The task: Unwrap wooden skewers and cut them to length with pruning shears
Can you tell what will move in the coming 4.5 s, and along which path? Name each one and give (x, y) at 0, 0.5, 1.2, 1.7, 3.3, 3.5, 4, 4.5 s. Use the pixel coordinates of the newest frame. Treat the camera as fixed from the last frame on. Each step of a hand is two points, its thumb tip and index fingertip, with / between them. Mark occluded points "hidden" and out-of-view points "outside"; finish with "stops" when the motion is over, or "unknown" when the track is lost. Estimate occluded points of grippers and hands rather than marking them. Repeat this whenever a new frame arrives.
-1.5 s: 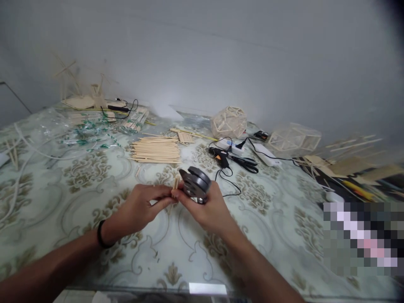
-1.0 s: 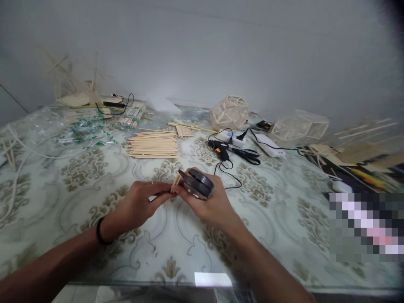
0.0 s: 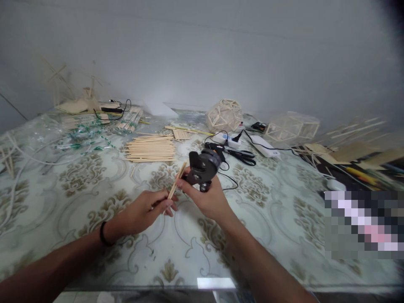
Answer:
black pruning shears: (203, 168) (204, 163) (215, 167) (206, 182) (201, 177) (208, 154) (230, 158) (227, 158)
wooden skewer: (176, 182) (179, 177) (180, 181) (186, 191) (173, 193) (172, 181) (177, 176) (177, 178)
wooden skewer: (178, 183) (180, 178) (182, 184) (187, 193) (175, 195) (174, 183) (178, 178) (178, 180)
left hand: (172, 202)/(173, 211) (172, 193)/(173, 206) (166, 198)/(153, 211) (167, 205)/(154, 217) (163, 204)/(156, 217) (162, 198)/(153, 213) (165, 194)/(155, 208) (167, 193)/(158, 208)
right hand: (176, 180)/(181, 185) (178, 174)/(182, 180) (205, 164)/(205, 156) (196, 166)/(196, 163) (198, 165)/(207, 177) (197, 162)/(207, 173) (196, 166)/(190, 158) (192, 165)/(190, 161)

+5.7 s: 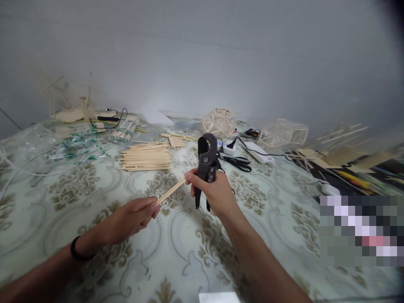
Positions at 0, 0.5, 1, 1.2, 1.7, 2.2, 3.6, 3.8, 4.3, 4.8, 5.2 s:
black pruning shears: (206, 162) (201, 166) (223, 158) (221, 159) (221, 160) (220, 159) (192, 170) (185, 172) (194, 168) (199, 165) (198, 162)
wooden skewer: (170, 190) (169, 193) (168, 172) (167, 173) (167, 171) (167, 172) (161, 189) (158, 190) (146, 199) (153, 184) (150, 170)
wooden skewer: (172, 192) (168, 196) (164, 175) (163, 176) (162, 174) (163, 175) (161, 192) (157, 193) (155, 203) (151, 204) (151, 204)
left hand: (161, 203)/(151, 219) (156, 205)/(149, 219) (142, 185)/(139, 177) (139, 185)/(139, 179) (136, 181)/(140, 177) (139, 179)/(139, 179) (150, 198)/(155, 197) (148, 197)/(149, 200) (143, 200)/(144, 205) (148, 184)/(148, 186) (140, 171)/(140, 173)
right hand: (184, 173)/(187, 178) (181, 182)/(186, 185) (199, 165)/(203, 167) (199, 166)/(203, 167) (198, 165)/(203, 167) (196, 166)/(200, 167) (173, 180)/(175, 186) (169, 183)/(170, 188) (181, 175)/(182, 179) (186, 172)/(186, 176) (187, 171)/(188, 177)

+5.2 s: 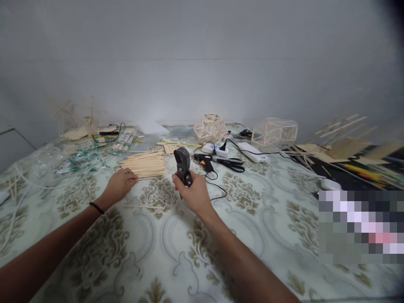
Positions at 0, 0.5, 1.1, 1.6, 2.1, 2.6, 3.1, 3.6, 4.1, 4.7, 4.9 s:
black pruning shears: (183, 167) (180, 169) (169, 177) (162, 181) (172, 178) (162, 189) (174, 180) (175, 179) (182, 173) stops
wooden skewer: (146, 178) (147, 179) (154, 185) (147, 190) (121, 176) (153, 191) (156, 195) (161, 198) stops
wooden skewer: hidden (148, 175) (150, 176) (144, 180) (129, 175) (155, 190) (158, 196) (163, 197) (165, 198) (163, 198) (162, 198)
left hand: (136, 179)/(138, 181) (137, 180)/(138, 182) (141, 182)/(140, 186) (141, 189)/(139, 189) (126, 175)/(123, 179) (153, 204)/(157, 205) (155, 206)/(159, 209) (159, 213)/(161, 220) (164, 214)/(167, 223) (162, 209)/(169, 215) (161, 208)/(164, 223)
right hand: (173, 175)/(176, 181) (173, 177)/(175, 183) (167, 186)/(164, 185) (160, 193)/(159, 191) (162, 190)/(165, 191) (153, 205)/(161, 209) (155, 195)/(158, 192) (155, 192)/(163, 201) (162, 182)/(169, 187) (159, 182)/(166, 191) (157, 185)/(165, 194)

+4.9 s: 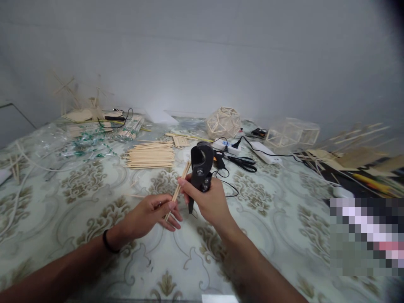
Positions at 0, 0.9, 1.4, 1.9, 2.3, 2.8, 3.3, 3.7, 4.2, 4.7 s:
black pruning shears: (201, 169) (202, 192) (204, 193) (203, 183) (206, 178) (230, 163) (211, 165) (213, 165) (217, 164) (227, 165)
wooden skewer: (176, 193) (184, 202) (184, 202) (176, 204) (174, 205) (171, 192) (173, 196) (175, 194) (175, 193) (178, 192)
wooden skewer: (178, 192) (185, 205) (185, 204) (177, 207) (176, 206) (173, 194) (175, 198) (176, 196) (177, 195) (180, 194)
left hand: (177, 202)/(177, 217) (173, 219)/(168, 236) (171, 219)/(166, 235) (169, 221)/(161, 232) (170, 217)/(165, 230) (170, 204)/(168, 214) (174, 205)/(178, 212) (173, 206)/(176, 214) (175, 205)/(174, 215) (172, 207)/(170, 219)
right hand: (176, 178)/(182, 187) (196, 174)/(194, 172) (195, 174)/(195, 174) (196, 174)/(202, 184) (197, 172)/(203, 181) (204, 165)/(196, 168) (187, 170)/(188, 178) (188, 169)/(189, 176) (190, 169)/(189, 174) (210, 160)/(208, 164)

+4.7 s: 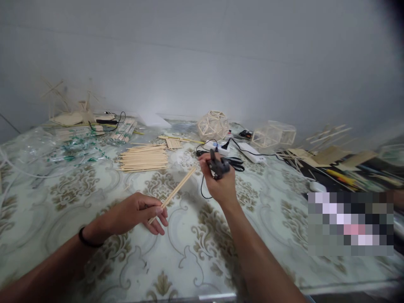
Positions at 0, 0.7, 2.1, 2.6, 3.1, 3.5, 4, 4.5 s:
black pruning shears: (217, 166) (202, 177) (203, 170) (215, 166) (225, 169) (229, 169) stops
wooden skewer: (172, 194) hidden (166, 184) (164, 183) (174, 187) stops
wooden skewer: (174, 195) hidden (172, 184) (172, 183) (183, 187) stops
right hand: (202, 162)/(200, 165) (200, 170)/(197, 168) (206, 170)/(209, 179) (202, 165)/(207, 178) (192, 171)/(187, 168) (193, 171)/(190, 170) stops

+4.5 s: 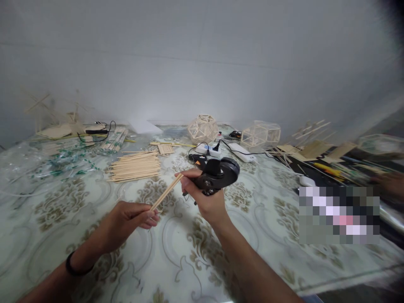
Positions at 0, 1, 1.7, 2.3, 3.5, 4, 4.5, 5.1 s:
black pruning shears: (217, 176) (160, 199) (161, 197) (158, 198) (185, 173) (187, 173) (198, 169) (183, 172)
wooden skewer: (165, 193) (141, 207) (142, 206) (132, 183) (149, 184) (151, 204) (159, 190) (141, 182)
wooden skewer: (166, 194) (131, 212) (134, 212) stops
wooden skewer: hidden hidden hidden (137, 180) (149, 179) (149, 202) (157, 187) (107, 163)
left hand: (154, 213)/(160, 218) (121, 208)/(123, 212) (124, 207)/(125, 210) (124, 184)/(126, 184) (131, 191)/(130, 195) (149, 206)/(153, 216) (147, 206)/(145, 212) (109, 175)/(111, 182)
right hand: (181, 179)/(178, 178) (165, 206)/(167, 208) (164, 210)/(165, 206) (165, 207)/(165, 206) (171, 177)/(172, 171) (171, 177)/(172, 181) (179, 173)/(180, 172) (171, 182)/(173, 184)

